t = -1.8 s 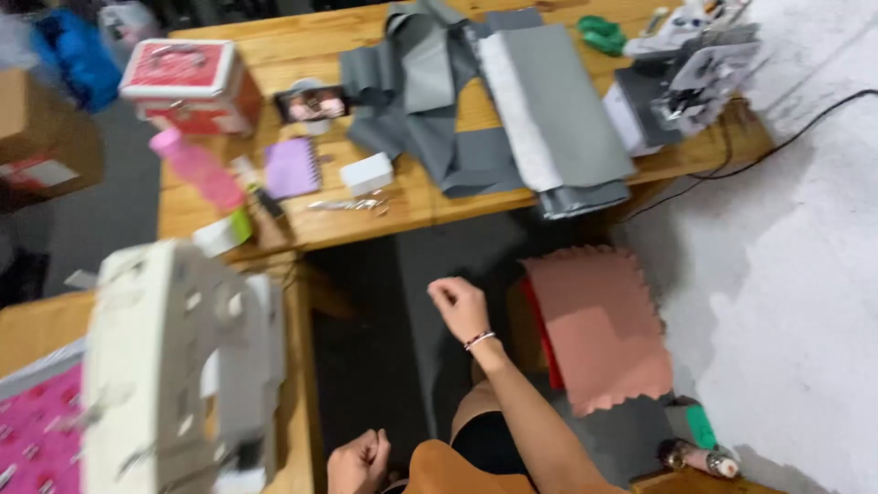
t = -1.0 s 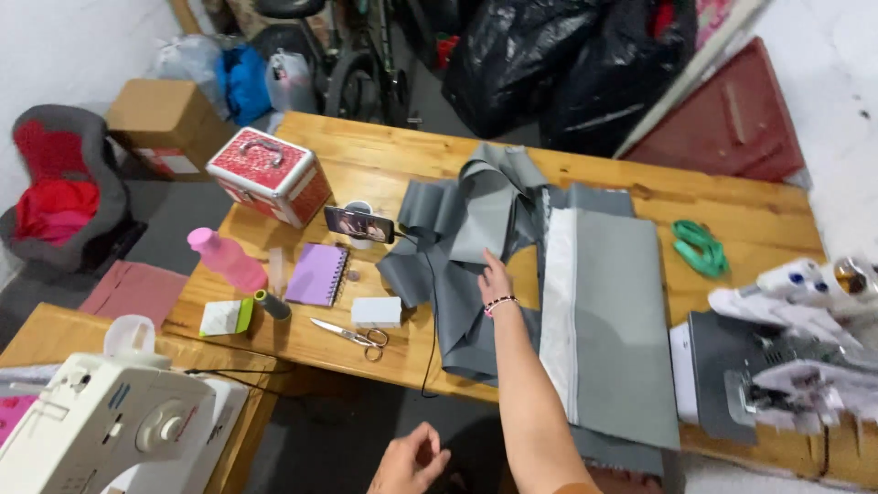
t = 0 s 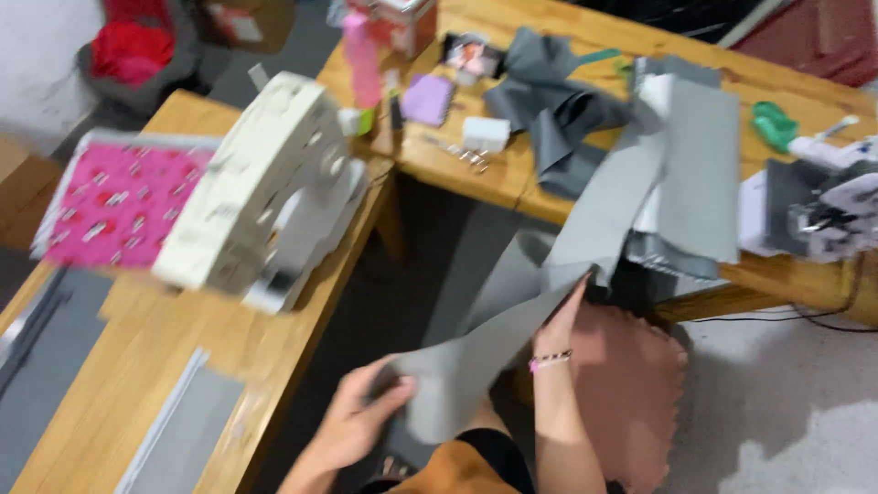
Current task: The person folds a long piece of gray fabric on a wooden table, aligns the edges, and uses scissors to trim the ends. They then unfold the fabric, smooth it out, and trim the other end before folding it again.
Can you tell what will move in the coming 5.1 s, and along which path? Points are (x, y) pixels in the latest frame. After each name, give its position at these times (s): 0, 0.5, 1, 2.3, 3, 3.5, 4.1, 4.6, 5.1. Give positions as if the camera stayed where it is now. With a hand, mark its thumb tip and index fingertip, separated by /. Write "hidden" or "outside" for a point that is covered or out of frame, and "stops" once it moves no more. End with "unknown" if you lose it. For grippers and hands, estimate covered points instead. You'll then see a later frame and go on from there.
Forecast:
long light gray fabric strip: (508, 329) outside outside outside outside outside outside outside outside
left hand: (411, 384)/(406, 392) outside outside (145, 458)/(155, 456) (140, 478)/(141, 484) (145, 466)/(145, 472) (149, 470)/(125, 466) (195, 449)/(175, 425) (202, 448)/(182, 422)
right hand: (585, 273)/(557, 252) (459, 321)/(454, 310) (290, 412)/(278, 413) outside (242, 372)/(242, 354) (227, 379)/(226, 362) (227, 376)/(221, 367) (229, 374)/(225, 363) (260, 365)/(257, 361)

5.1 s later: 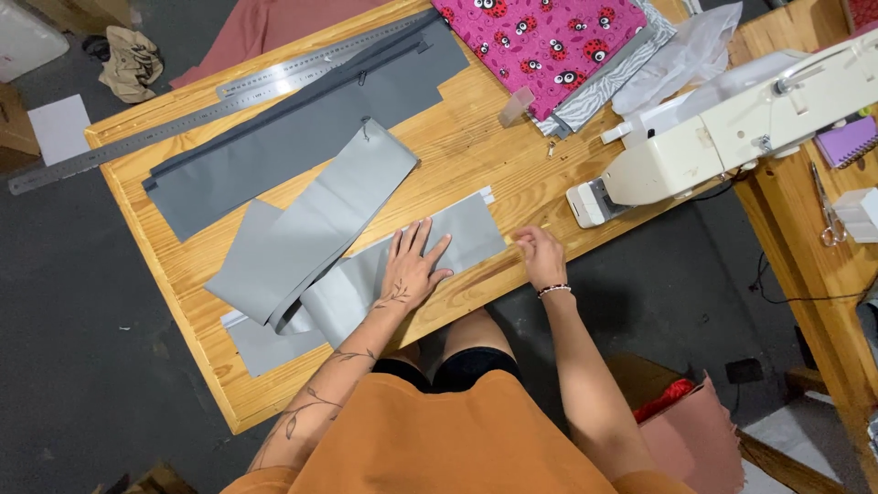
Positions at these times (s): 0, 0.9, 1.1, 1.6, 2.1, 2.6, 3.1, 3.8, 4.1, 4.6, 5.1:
long light gray fabric strip: (327, 244) (320, 245) (319, 245) (312, 250) (312, 250) (311, 254) (311, 254) (310, 244) stops
left hand: (454, 272)/(449, 238) (448, 268)/(444, 234) (429, 277)/(422, 246) (396, 296)/(389, 263) (395, 296)/(388, 262) (395, 296)/(387, 258) (393, 295)/(386, 256) (375, 247)/(375, 243) (374, 249)/(373, 244) (373, 253)/(377, 240) (468, 248)/(469, 220)
right hand: (519, 242)/(518, 235) (481, 236)/(482, 218) (481, 236)/(480, 219) (481, 236)/(481, 217) (485, 230)/(493, 216) (485, 229)/(492, 217) (487, 222)/(494, 216) stops

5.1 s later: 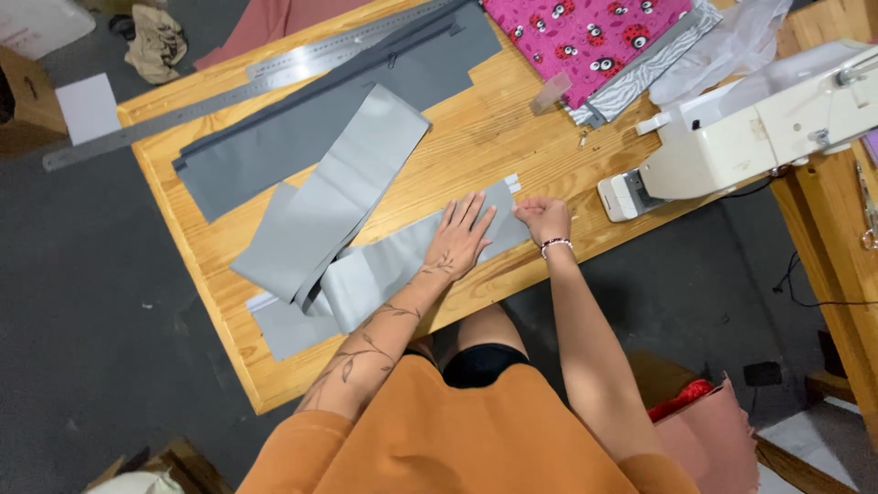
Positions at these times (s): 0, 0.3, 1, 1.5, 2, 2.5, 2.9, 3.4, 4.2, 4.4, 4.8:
left hand: (491, 238)/(494, 209) (490, 237)/(497, 208) (489, 239)/(496, 208) (488, 241)/(492, 202) (490, 250)/(494, 199) (492, 246)/(501, 197) (492, 245)/(516, 208) (494, 247)/(523, 218) stops
right hand: (514, 213)/(519, 207) (515, 217)/(518, 210) (490, 240)/(492, 213) (485, 234)/(494, 202) (506, 218)/(491, 199) (495, 135)/(501, 135) (507, 152)/(508, 154) (532, 237)/(533, 233) stops

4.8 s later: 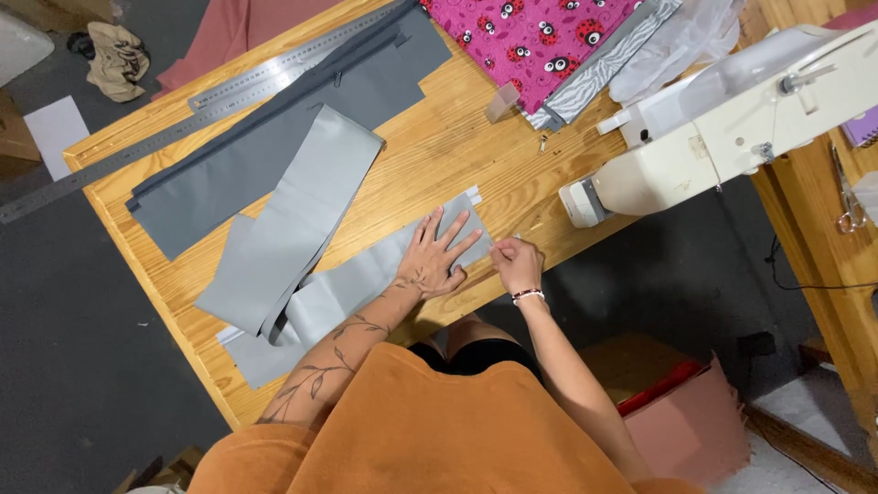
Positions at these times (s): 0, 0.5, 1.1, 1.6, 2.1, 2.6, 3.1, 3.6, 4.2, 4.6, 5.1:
left hand: (458, 271)/(481, 233) (469, 257)/(481, 234) (470, 258)/(480, 235) (468, 259)/(479, 239) (467, 260)/(484, 242) (467, 261)/(484, 243) (466, 262)/(467, 220) (466, 266)/(466, 220) (463, 236)/(463, 216) (460, 210)/(456, 204) (462, 208)/(459, 204)
right hand: (493, 252)/(493, 248) (493, 257)/(492, 251) (490, 247)/(492, 245) (489, 246)/(490, 243) (493, 243)/(502, 239) (453, 155)/(463, 141) (455, 156)/(460, 149) (504, 218)/(505, 216) (475, 225)/(477, 222) stops

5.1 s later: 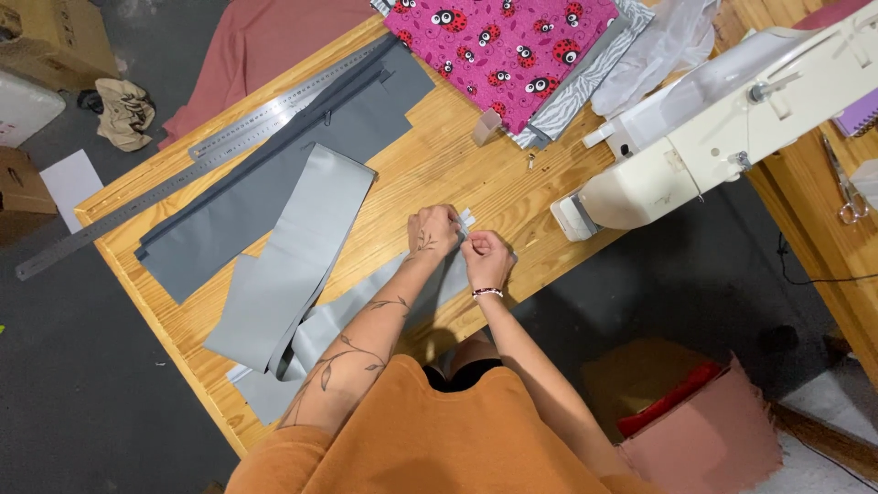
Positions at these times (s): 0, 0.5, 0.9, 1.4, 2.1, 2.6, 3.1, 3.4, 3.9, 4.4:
long light gray fabric strip: (302, 288) (303, 290) (303, 289) (303, 285) (301, 289) (306, 289) (307, 292) (312, 300) (371, 244) (360, 269)
left hand: (457, 227)/(454, 223) (460, 227)/(462, 225) (457, 225)/(458, 219) (457, 227)/(458, 219) (465, 249)/(468, 228) (480, 286)/(469, 231) (447, 246)/(436, 225) (454, 246)/(447, 237) (439, 236)/(435, 234) unknown
right hand: (467, 244)/(469, 239) (467, 238)/(469, 232) (469, 238)/(468, 235) (463, 234)/(468, 230) (499, 231)/(498, 229) (506, 252)/(504, 251) (506, 256)/(506, 255) (554, 271)/(553, 270) (826, 232)/(829, 225) (853, 216)/(842, 208)

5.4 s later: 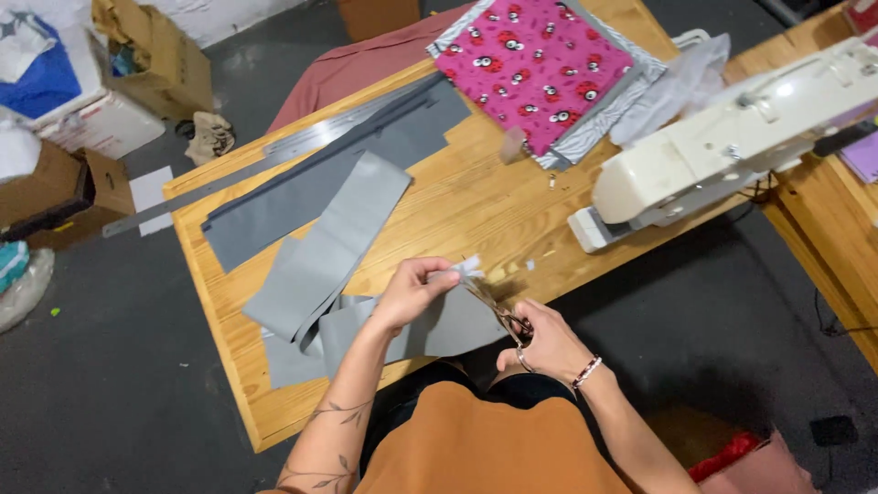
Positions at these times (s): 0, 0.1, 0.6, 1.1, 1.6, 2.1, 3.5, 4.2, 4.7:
metal scissors: (499, 310) (490, 310) (487, 317) (485, 319) (483, 317) (491, 311) (518, 241) (523, 211) (523, 211)
small white zipper piece: hidden hidden hidden hidden hidden (454, 212) (459, 211) (498, 210) outside
left hand: (458, 276)/(462, 272) (456, 281)/(460, 278) (459, 286)/(461, 286) (464, 295)/(466, 289) (465, 294)/(468, 286) (469, 295)/(472, 286) (458, 224)/(456, 212) (497, 225)/(496, 224) (555, 161)/(561, 162)
right hand: (492, 368)/(522, 331) (484, 367)/(515, 333) (476, 359)/(515, 349) (470, 361)/(512, 354) (460, 358)/(506, 349) (472, 342)/(510, 346) (536, 264)/(536, 255) (509, 225)/(500, 207) outside

